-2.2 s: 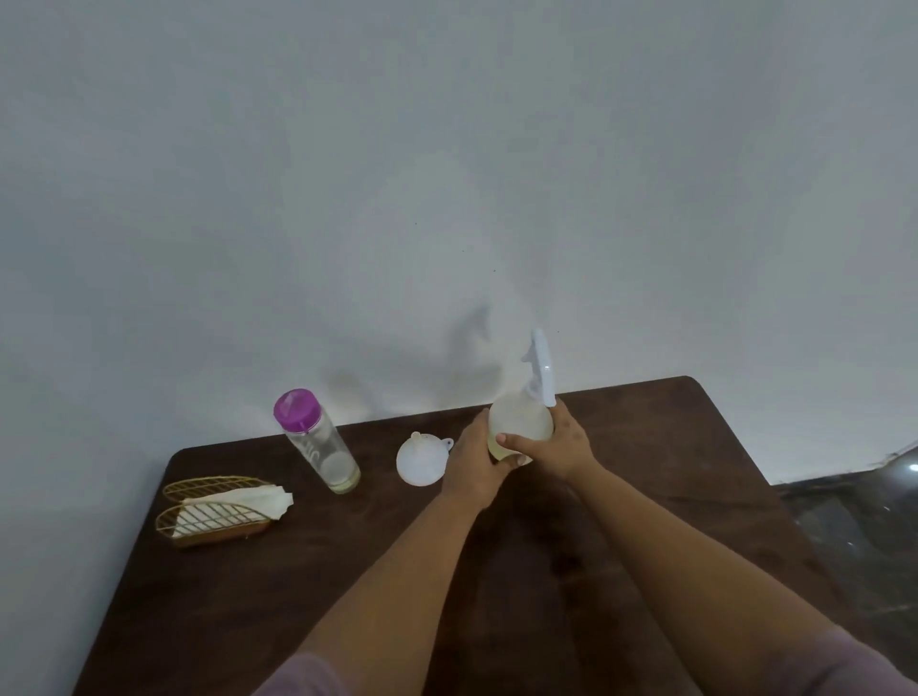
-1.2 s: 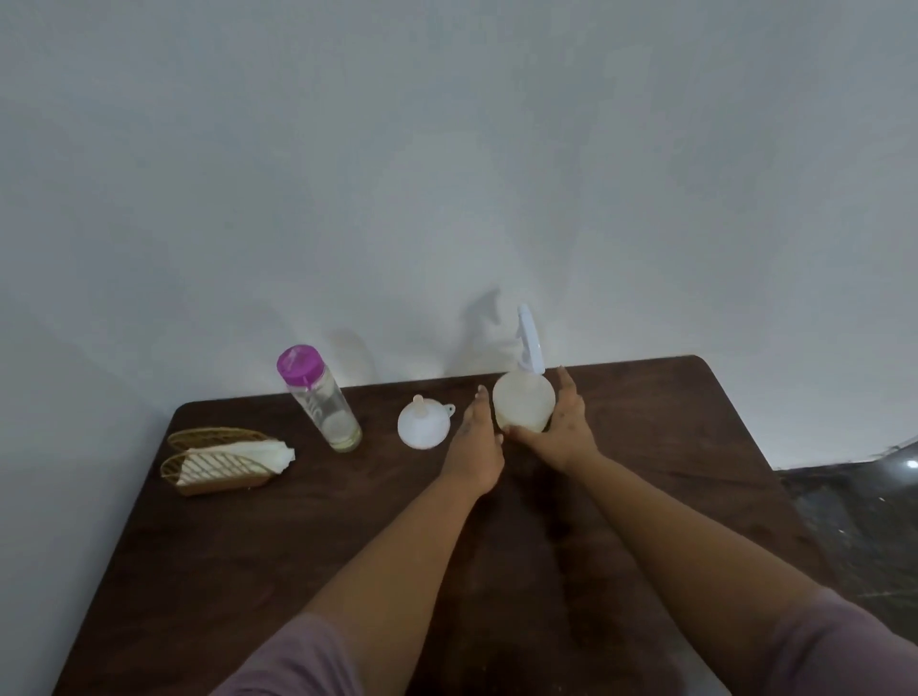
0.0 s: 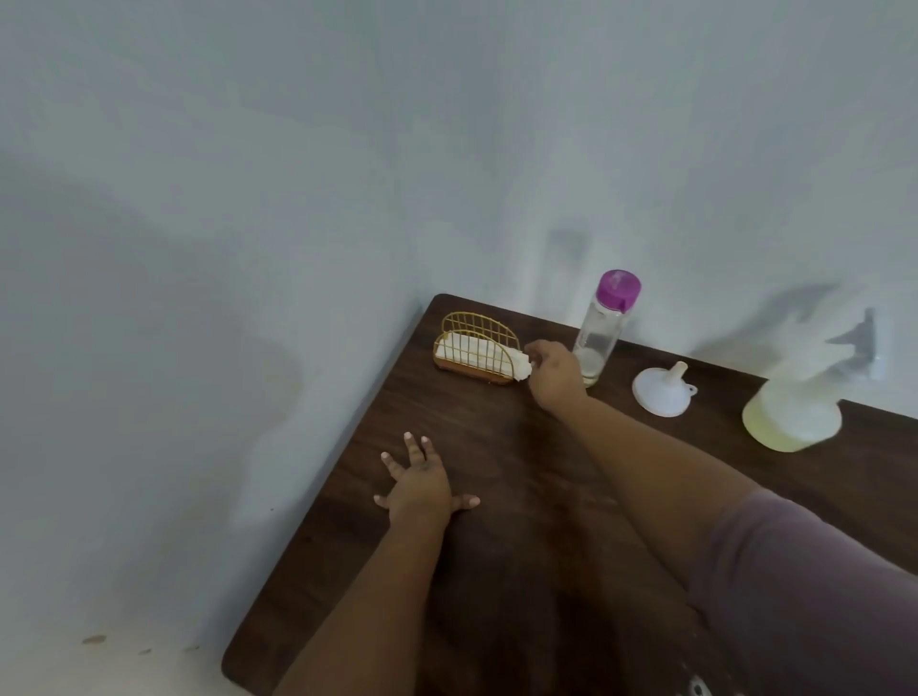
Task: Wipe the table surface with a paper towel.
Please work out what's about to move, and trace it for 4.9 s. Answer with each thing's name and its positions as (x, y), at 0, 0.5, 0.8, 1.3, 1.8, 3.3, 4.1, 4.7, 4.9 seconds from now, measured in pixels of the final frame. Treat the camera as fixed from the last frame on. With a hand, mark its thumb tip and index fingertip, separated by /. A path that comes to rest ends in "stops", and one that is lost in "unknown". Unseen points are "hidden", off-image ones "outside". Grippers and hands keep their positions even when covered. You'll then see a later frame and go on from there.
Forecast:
white paper towel: hidden (512, 358) (501, 341) (530, 365) (858, 576) outside outside outside outside
left hand: (478, 499)/(421, 435) (474, 500)/(420, 433) (473, 500)/(418, 433) (475, 497)/(417, 432) (595, 586)/(556, 507) outside/(508, 647) outside/(508, 651) stops
right hand: (534, 366)/(527, 347) (528, 354)/(527, 354) (525, 324)/(525, 328) (548, 309)/(534, 310) (881, 560)/(903, 563) outside outside outside outside

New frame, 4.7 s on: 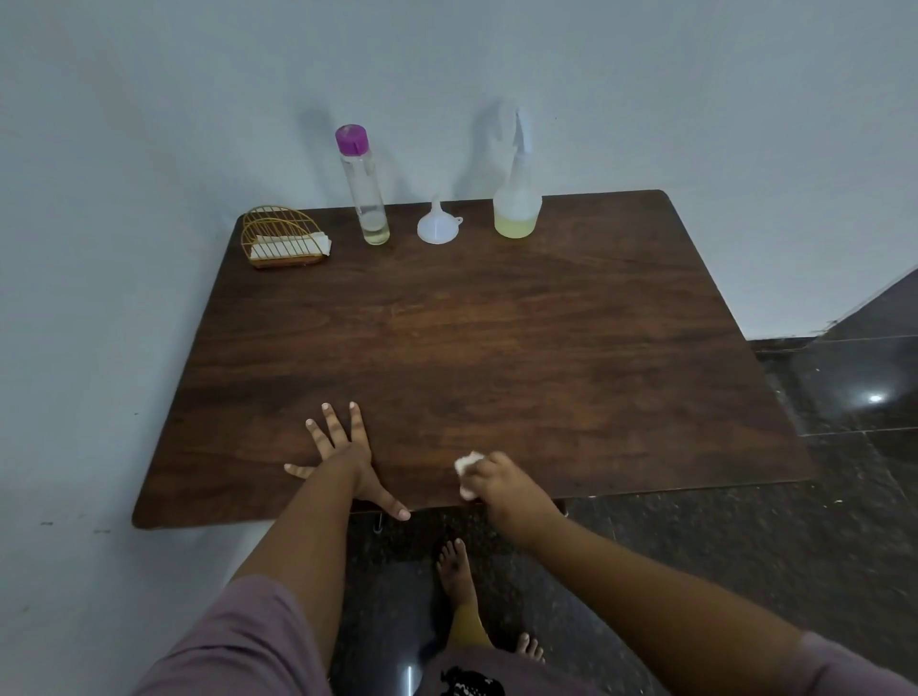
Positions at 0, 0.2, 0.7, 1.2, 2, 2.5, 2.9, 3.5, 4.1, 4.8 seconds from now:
white paper towel: (469, 472) (509, 424) (437, 489) (603, 429) (544, 488) (419, 500) (585, 378) (456, 484) (573, 367) (602, 380)
left hand: (412, 523)/(349, 405) (413, 523)/(349, 404) (412, 523)/(349, 406) (413, 525)/(349, 406) (414, 521)/(348, 404) (412, 525)/(350, 407) (413, 522)/(349, 404) (392, 529)/(344, 405) (444, 448)/(364, 385) (414, 377)/(400, 358)
right hand: (483, 486)/(460, 472) (522, 429)/(507, 416) (451, 528)/(427, 498) (609, 438)/(612, 419) (549, 496)/(547, 480) (416, 501)/(418, 483) (566, 381)/(588, 373) (472, 495)/(452, 483) (574, 388)/(584, 356) (601, 406)/(603, 373)

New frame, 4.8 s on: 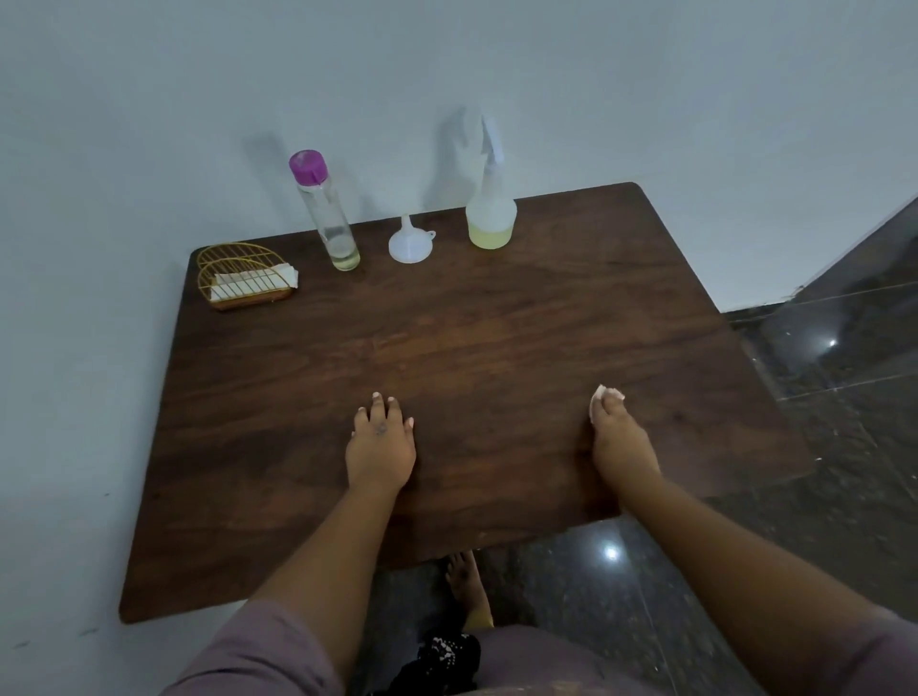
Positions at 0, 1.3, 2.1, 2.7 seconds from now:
white paper towel: (601, 397) (463, 546) (706, 388) (771, 308)
left hand: (407, 418)/(390, 397) (393, 512)/(379, 477) (622, 365)/(610, 349) (741, 273)/(735, 257)
right hand: (603, 425)/(601, 389) (449, 556)/(455, 540) (706, 408)/(712, 379) (774, 311)/(767, 314)

